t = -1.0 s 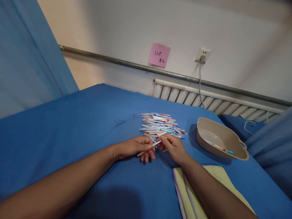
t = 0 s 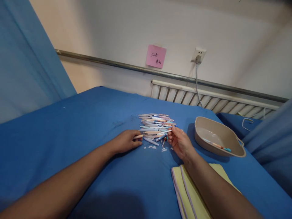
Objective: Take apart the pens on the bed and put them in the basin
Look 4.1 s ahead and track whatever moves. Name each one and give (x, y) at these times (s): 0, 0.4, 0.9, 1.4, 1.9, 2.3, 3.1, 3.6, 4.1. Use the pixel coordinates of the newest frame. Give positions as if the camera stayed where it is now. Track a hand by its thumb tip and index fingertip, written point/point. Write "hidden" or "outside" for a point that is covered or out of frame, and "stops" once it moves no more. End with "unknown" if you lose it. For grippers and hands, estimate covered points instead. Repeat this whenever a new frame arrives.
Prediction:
left hand: (143, 143)/(139, 143) (147, 141)/(145, 142) (149, 139)/(146, 139) (149, 139)/(146, 140) (149, 139)/(146, 140) (149, 139)/(146, 140) (150, 143)/(148, 143) (150, 136)/(150, 138) (147, 139)/(149, 142)
right hand: (172, 126)/(170, 129) (168, 130)/(168, 132) (168, 129)/(168, 132) (168, 130)/(168, 133) (167, 130)/(167, 133) (166, 131)/(166, 133) (153, 148)/(152, 147) (154, 146)/(147, 143) (157, 143)/(151, 139)

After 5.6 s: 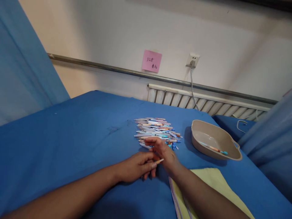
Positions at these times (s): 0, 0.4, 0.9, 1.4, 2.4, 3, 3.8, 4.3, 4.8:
peach pen body with white refill: (156, 162) (156, 151) (143, 137) (141, 138) (138, 132) (141, 135) stops
left hand: (160, 165)/(158, 171) (158, 152)/(158, 155) (147, 136)/(148, 133) (145, 135)/(147, 134) (142, 131)/(142, 130) (146, 133)/(146, 134) (146, 133)/(148, 134) stops
right hand: (164, 140)/(147, 141) (181, 129)/(160, 133) (169, 135)/(162, 138) (166, 134)/(162, 138) (151, 149)/(148, 150) (160, 145)/(160, 141) (159, 135)/(158, 134) (164, 141)/(163, 140) (168, 133)/(167, 138)

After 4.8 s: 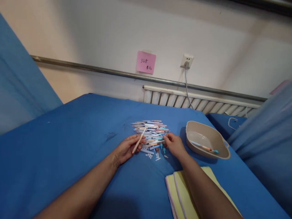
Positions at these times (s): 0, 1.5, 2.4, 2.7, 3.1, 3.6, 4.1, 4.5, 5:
peach pen body with white refill: (139, 141) (139, 142) (139, 141) (140, 143) (145, 146) (148, 145) (147, 147) stops
light blue pen barrel: hidden hidden (166, 135) (162, 137) (158, 141) (161, 137) (161, 138) (161, 139) (157, 144)
left hand: (141, 138)/(144, 137) (143, 139)/(143, 138) (143, 139)/(144, 138) (144, 140)/(144, 139) (147, 145)/(147, 146) (149, 145)/(149, 146) (149, 146)/(149, 147) stops
right hand: (164, 137)/(163, 142) (168, 137)/(167, 138) (166, 134)/(165, 132) (163, 135)/(162, 131) (162, 137)/(163, 137) (163, 136)/(164, 134) (162, 137)/(165, 134) (163, 138)/(165, 136) (157, 143)/(160, 140)

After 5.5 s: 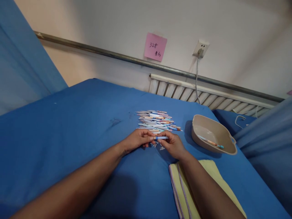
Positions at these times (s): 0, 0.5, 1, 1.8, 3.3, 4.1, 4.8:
peach pen body with white refill: (150, 139) (150, 140) (150, 140) (151, 139) (147, 126) (151, 132) (152, 138)
light blue pen barrel: (161, 138) (161, 138) (161, 138) (167, 136) hidden hidden (161, 137)
left hand: (156, 139)/(155, 138) (156, 139)/(156, 140) (156, 139)/(156, 139) (154, 138)/(157, 138) (149, 127)/(150, 125) (152, 132)/(154, 131) (156, 138)/(156, 138)
right hand: (158, 140)/(158, 139) (158, 141)/(157, 140) (159, 141)/(158, 139) (163, 138)/(163, 137) (158, 141)/(153, 136) (167, 128)/(164, 129) (159, 138)/(156, 137)

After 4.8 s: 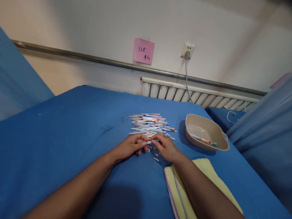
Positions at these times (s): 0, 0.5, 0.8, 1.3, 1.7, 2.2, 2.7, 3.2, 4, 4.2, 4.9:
peach pen body with white refill: (145, 143) (145, 141) (144, 138) (145, 138) (146, 140) (146, 140) (148, 142) (147, 146) (143, 151) (144, 153) (143, 145)
light blue pen barrel: (154, 141) (157, 139) (157, 138) (157, 138) (157, 139) (158, 137) (158, 136) (154, 140) (154, 140) (155, 141) (151, 133)
left hand: (149, 143)/(149, 142) (146, 136)/(147, 136) (147, 140)/(143, 139) (146, 136)/(145, 138) (147, 137)/(145, 140) (147, 141)/(147, 139) (149, 145)/(146, 142) (151, 148)/(152, 147) (151, 145)/(154, 147) (152, 149)/(153, 148) (149, 141)/(151, 141)
right hand: (153, 142)/(150, 142) (154, 141)/(152, 139) (155, 140)/(153, 138) (155, 139)/(153, 138) (154, 140)/(153, 139) (154, 140)/(156, 132) (155, 137)/(156, 137) (155, 140)/(154, 134) (154, 140)/(154, 139) (151, 143)/(153, 143) (159, 146)/(160, 146)

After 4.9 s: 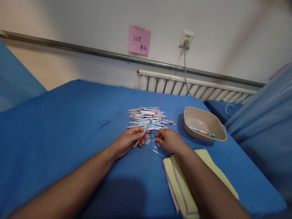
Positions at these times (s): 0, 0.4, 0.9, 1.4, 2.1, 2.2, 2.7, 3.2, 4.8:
peach pen body with white refill: (140, 139) (139, 139) (143, 138) (144, 138) (143, 139) (143, 139) (140, 143) (144, 140) (198, 121)
light blue pen barrel: (148, 126) (146, 126) (151, 131) (152, 131) (151, 133) (151, 133) (150, 132) (152, 133) (203, 122)
small orange pen topper: hidden hidden (159, 123) (159, 123) (157, 127) (157, 128) (158, 128) (157, 129) (210, 125)
left hand: (146, 134)/(148, 135) (145, 132)/(147, 133) (149, 136)/(150, 140) (149, 137)/(150, 140) (149, 139)/(147, 141) (149, 139)/(148, 142) (151, 136)/(149, 140) (152, 139)/(148, 143) (199, 124)/(198, 123)
right hand: (157, 140)/(158, 139) (158, 140)/(156, 141) (162, 124)/(161, 120) (160, 124)/(159, 121) (156, 127)/(159, 128) (156, 127)/(159, 129) (163, 121)/(157, 122) (158, 124)/(157, 128) unknown

